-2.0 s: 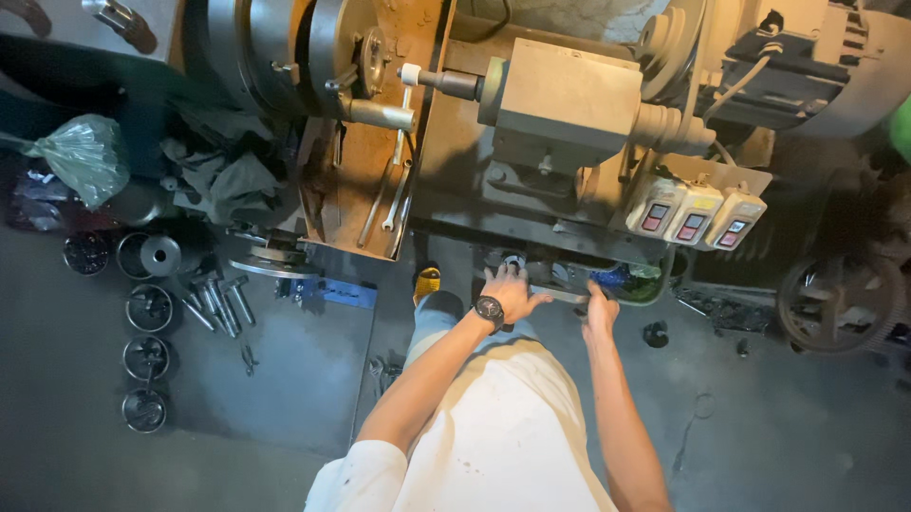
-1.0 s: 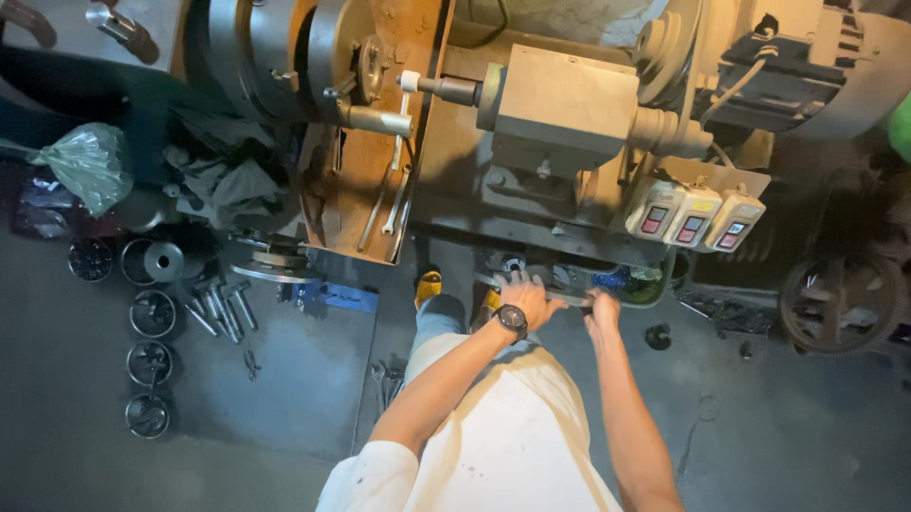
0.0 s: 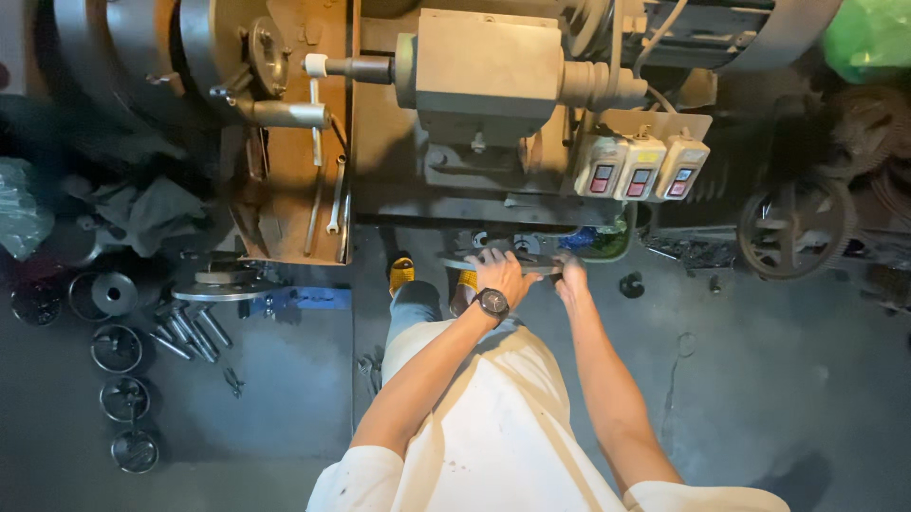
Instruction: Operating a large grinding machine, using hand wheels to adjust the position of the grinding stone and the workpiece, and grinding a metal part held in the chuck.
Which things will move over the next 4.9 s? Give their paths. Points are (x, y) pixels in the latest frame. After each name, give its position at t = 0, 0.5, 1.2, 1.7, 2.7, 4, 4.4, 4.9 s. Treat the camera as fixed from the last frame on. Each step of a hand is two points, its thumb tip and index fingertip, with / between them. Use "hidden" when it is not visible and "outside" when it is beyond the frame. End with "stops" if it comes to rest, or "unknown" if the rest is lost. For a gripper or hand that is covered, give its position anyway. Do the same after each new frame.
left hand: (538, 277)/(503, 261) (520, 277)/(503, 251) (479, 273)/(460, 263) (486, 274)/(461, 267) (507, 274)/(477, 262) (235, 282)/(184, 295) (455, 273)/(444, 291) (479, 248)/(470, 265)
right hand: (557, 255)/(556, 251) (555, 256)/(555, 250) (548, 253)/(549, 246) (546, 255)/(546, 248) (545, 255)/(549, 252) (536, 272)/(544, 260) (533, 272)/(541, 261) (523, 271)/(539, 261)

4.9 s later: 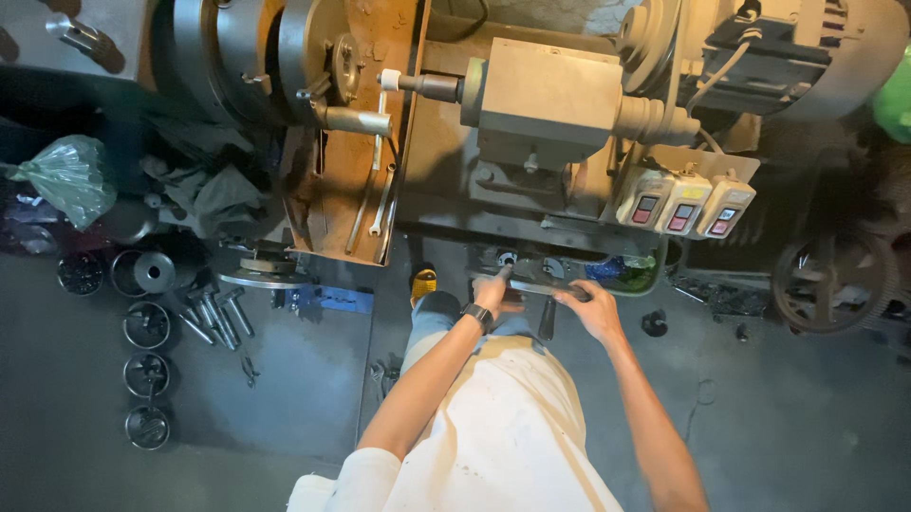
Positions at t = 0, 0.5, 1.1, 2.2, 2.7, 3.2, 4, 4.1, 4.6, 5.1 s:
left hand: (512, 268)/(500, 283) (503, 269)/(503, 280) (500, 268)/(497, 278) (497, 269)/(497, 275) (496, 269)/(495, 272) (494, 269)/(494, 274) (483, 257)/(482, 274) (485, 260)/(488, 280) (511, 265)/(500, 283) (509, 267)/(496, 280)

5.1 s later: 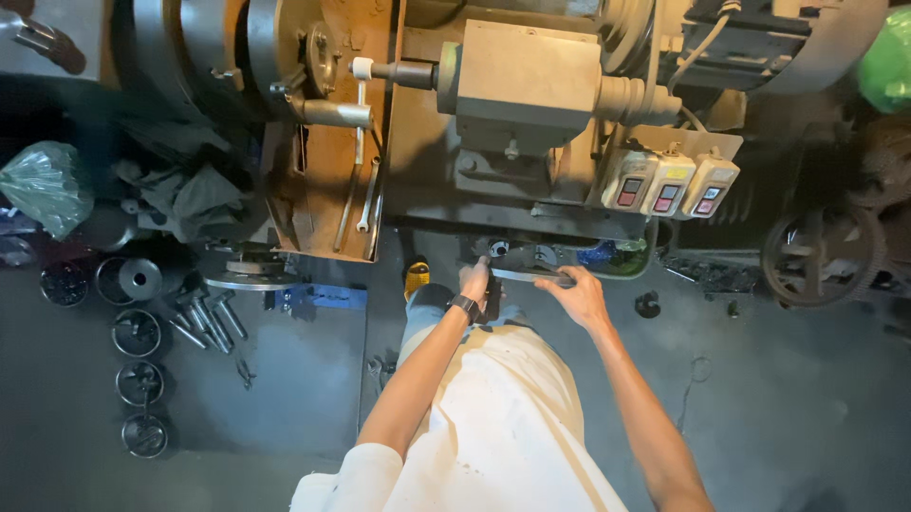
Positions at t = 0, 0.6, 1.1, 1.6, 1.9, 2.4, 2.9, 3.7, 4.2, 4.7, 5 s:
left hand: (497, 255)/(485, 269) (490, 257)/(487, 269) (487, 258)/(482, 267) (487, 258)/(481, 267) (485, 259)/(481, 268) (486, 260)/(483, 268) (481, 261)/(483, 270) (497, 264)/(461, 268) stops
right hand: (535, 283)/(558, 276) (531, 281)/(555, 274) (526, 281)/(551, 275) (523, 284)/(549, 275) (551, 285)/(561, 273) (556, 287)/(566, 274) (554, 287)/(564, 277) (547, 285)/(563, 276) (542, 284)/(561, 276) (534, 281)/(556, 274) (529, 284)/(555, 277)

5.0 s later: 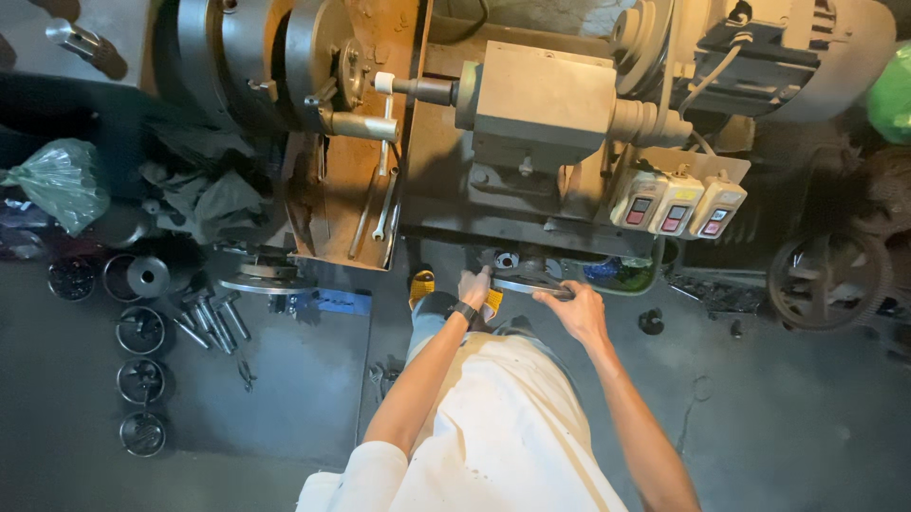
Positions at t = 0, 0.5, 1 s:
left hand: (491, 268)/(469, 274) (486, 266)/(471, 275) (532, 292)/(511, 282)
right hand: (536, 296)/(561, 289) (529, 292)/(555, 286) (573, 286)/(581, 282)

